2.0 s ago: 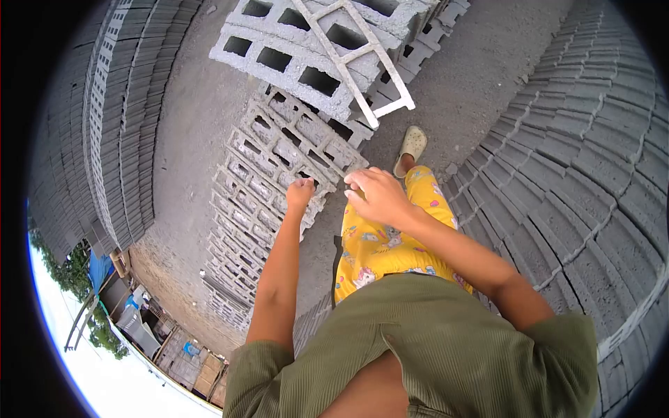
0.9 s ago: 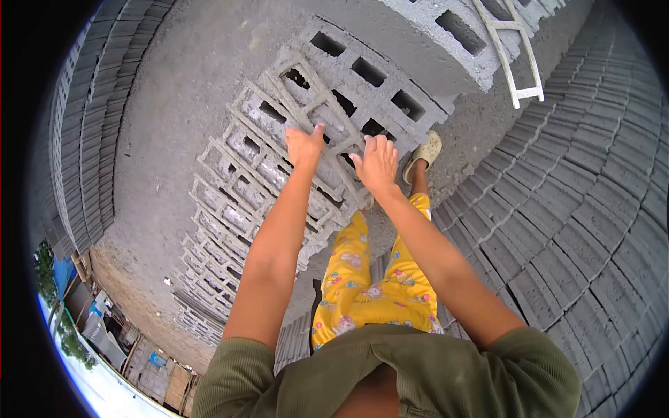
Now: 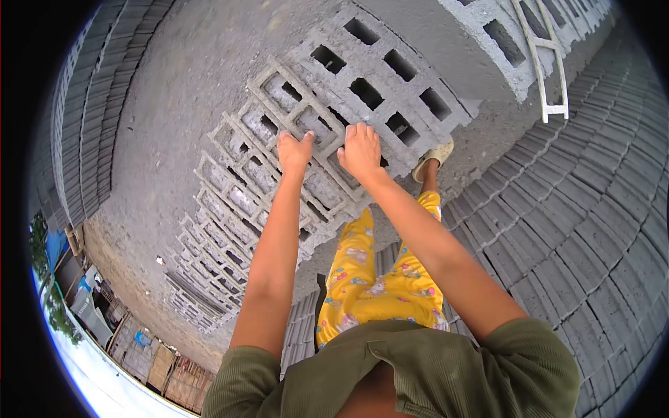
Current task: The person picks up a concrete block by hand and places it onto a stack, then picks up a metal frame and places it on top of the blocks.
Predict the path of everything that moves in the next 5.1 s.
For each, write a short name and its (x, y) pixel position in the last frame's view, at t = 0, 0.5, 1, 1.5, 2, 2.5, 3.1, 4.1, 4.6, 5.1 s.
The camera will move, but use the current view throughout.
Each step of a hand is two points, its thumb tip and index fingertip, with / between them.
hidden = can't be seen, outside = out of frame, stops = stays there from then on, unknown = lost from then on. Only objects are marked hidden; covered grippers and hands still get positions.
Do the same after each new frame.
white ladder-shaped metal frame: (542, 47) (542, 47) (542, 47) (542, 47) (542, 47) (542, 47) (542, 47) (541, 19) (544, 20) hidden
gray three-hole concrete block: (489, 40) (489, 40) (489, 40) (489, 40) (489, 40) (489, 40) (489, 40) (489, 40) (489, 40) (482, 1)
bunch of cement-coated metal frames: (309, 130) (302, 133) (263, 158) (279, 156) (264, 165) (234, 185) (249, 178) (270, 191) stops
left hand: (310, 134)/(290, 137) (307, 134)/(293, 142) (270, 169)/(260, 175) (284, 162)/(262, 174) (280, 166)/(266, 175) (249, 195)/(235, 202) (261, 190)/(244, 195) (413, 158)/(401, 164) (521, 123)/(504, 115) (543, 93)/(524, 58)
right hand: (343, 151)/(351, 133) (335, 155)/(342, 139) (298, 199)/(305, 180) (307, 183)/(317, 158) (291, 187)/(301, 166) (265, 214)/(271, 186) (271, 221)/(288, 185) (541, 97)/(567, 63) (542, 94)/(566, 62) (628, 158)/(637, 117)

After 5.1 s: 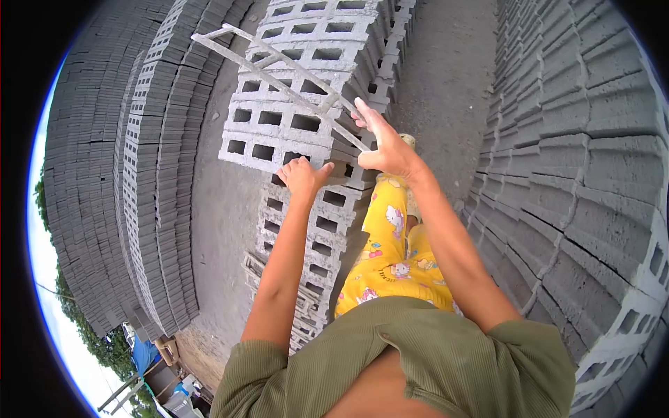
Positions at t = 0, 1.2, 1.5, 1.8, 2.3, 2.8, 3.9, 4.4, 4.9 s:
white ladder-shaped metal frame: (293, 82) (370, 164) (352, 199) (365, 205) (338, 196) (375, 169) (391, 188) (399, 189) (388, 221)
gray three-hole concrete block: (270, 155) (277, 177) (273, 180) (275, 189) (274, 175) (277, 178) (296, 198) (302, 205) (303, 218)
left hand: (329, 166)/(302, 162) (320, 211)/(299, 203) (319, 217)/(299, 212) (308, 232)/(290, 233) (322, 208)/(306, 204) (262, 179)/(267, 182) (280, 204)/(282, 210) (361, 223)/(331, 215) (345, 251)/(320, 243)
right hand: (361, 156)/(360, 102) (417, 245)/(423, 204) (406, 254)/(407, 230) (395, 248)/(400, 235) (364, 243)/(375, 231) (395, 225)/(403, 236) (408, 247)/(415, 253) (423, 242)/(427, 246) (403, 257)/(406, 255)

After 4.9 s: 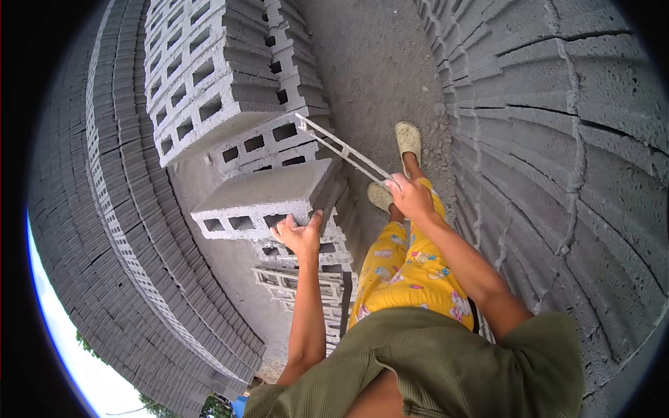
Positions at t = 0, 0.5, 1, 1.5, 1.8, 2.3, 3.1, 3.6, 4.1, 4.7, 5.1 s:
white ladder-shaped metal frame: (350, 153) (329, 157) (325, 164) (321, 160) (321, 162) (317, 161) (312, 171) (287, 136) (253, 66) (272, 59) (312, 49)
gray three-hole concrete block: (267, 203) (269, 214) (274, 221) (275, 222) (275, 222) (275, 222) (275, 224) (271, 218) (249, 194) (254, 200) (254, 200)
left hand: (320, 212)/(292, 218) (327, 238)/(310, 251) (331, 248)/(316, 250) (332, 250)/(319, 258) (331, 251)/(309, 249) (331, 250)/(314, 249) (332, 252)/(316, 250) (326, 239)/(311, 245) (309, 190)/(286, 192) (213, 108)/(198, 117) (243, 102)/(229, 111)
right hand: (390, 183)/(394, 180) (382, 189)/(385, 181) (377, 192)/(380, 185) (378, 189)/(379, 180) (375, 189)/(377, 182) (368, 190)/(369, 182) (360, 190)/(362, 185) (350, 164)/(355, 155) (336, 97)/(343, 90) (343, 98)/(357, 95) (365, 106)/(375, 107)

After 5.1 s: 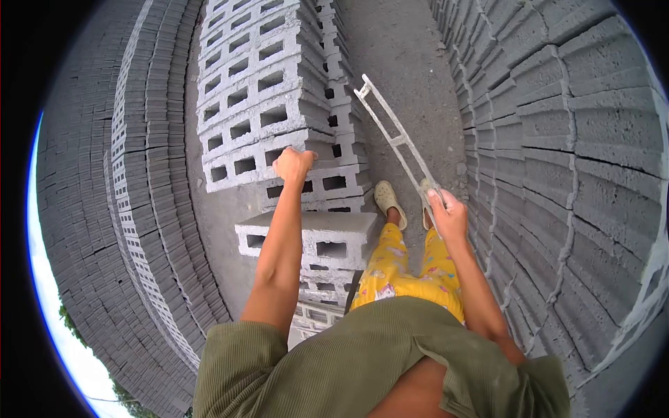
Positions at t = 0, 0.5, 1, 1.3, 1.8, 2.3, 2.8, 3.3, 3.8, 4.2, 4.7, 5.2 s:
white ladder-shaped metal frame: (399, 141) (399, 136) (379, 156) (375, 165) (375, 153) (368, 157) (379, 133) (266, 79) (291, 70) stops
gray three-hole concrete block: (258, 164) (270, 179) (283, 182) (285, 190) (286, 192) (288, 190) (283, 180) (276, 181) (272, 181) (279, 179) (299, 173) (296, 174)
left hand: (313, 157)/(297, 161) (321, 175)/(306, 180) (352, 180)/(325, 186) (344, 197)/(325, 197) (336, 204)/(322, 199) (340, 196)/(327, 194) (346, 184)/(327, 190) (343, 184)/(330, 187) (340, 186)/(325, 180) (206, 221)/(213, 217) (236, 173)/(251, 184) (229, 175)/(245, 174)
right hand: (430, 193)/(433, 191) (449, 189)/(451, 186) (427, 192)/(429, 191) (421, 188)/(425, 191) (423, 182)/(426, 181) (415, 185)/(419, 186) (423, 166)/(425, 163) (264, 102)/(265, 97) (264, 198)/(290, 195) (271, 192)/(298, 190) (275, 190)/(291, 192) (280, 189)/(292, 196)

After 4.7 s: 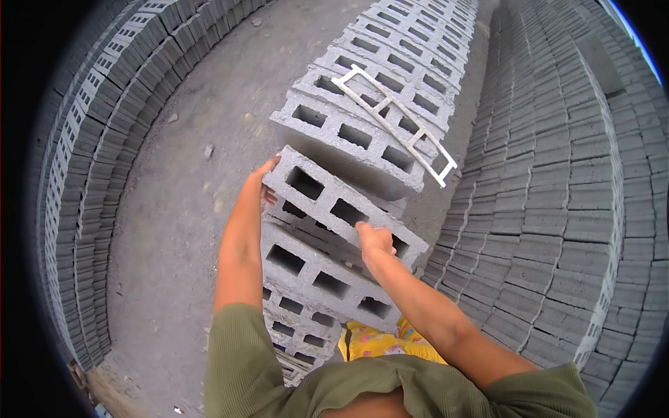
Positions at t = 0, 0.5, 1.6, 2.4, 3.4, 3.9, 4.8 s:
gray three-hole concrete block: (345, 212) (350, 213) (394, 233) (536, 293) (600, 395) (588, 396) (587, 400)
left hand: (278, 160)/(273, 180) (280, 158)/(287, 169) (332, 181)/(340, 196) (406, 211)/(417, 218) (585, 397)/(573, 388) (575, 402)/(563, 393) (568, 411)/(577, 391)
right hand: (361, 225)/(368, 236) (367, 227)/(371, 241) (420, 259)/(427, 263) (581, 340)/(580, 335) (608, 401)/(607, 399) (598, 400)/(597, 398) (596, 398)/(599, 394)

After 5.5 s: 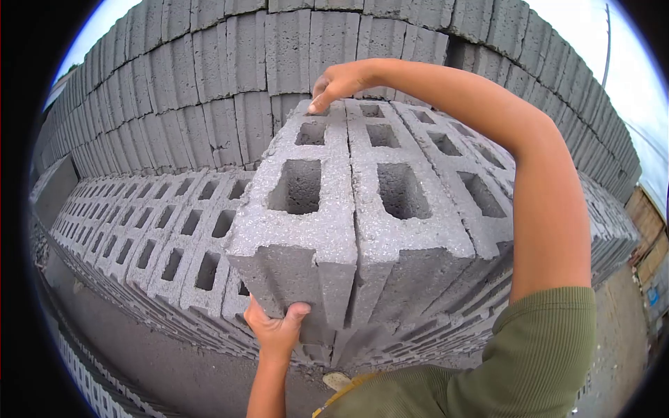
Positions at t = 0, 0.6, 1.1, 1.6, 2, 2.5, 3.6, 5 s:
gray three-hole concrete block: (297, 199) (276, 188) (292, 197) (313, 191) (310, 194) (313, 190) hidden hidden
left hand: (311, 305)/(282, 283) (289, 300)/(241, 272) (294, 315)/(269, 263) (288, 310)/(260, 222) (292, 314)/(277, 249) (284, 307)/(253, 224) unknown
right hand: (315, 113)/(318, 104) (362, 118)/(374, 121) (358, 117)/(372, 121) (316, 91)/(334, 88) (259, 124)/(291, 128) (257, 123)/(284, 109) outside outside

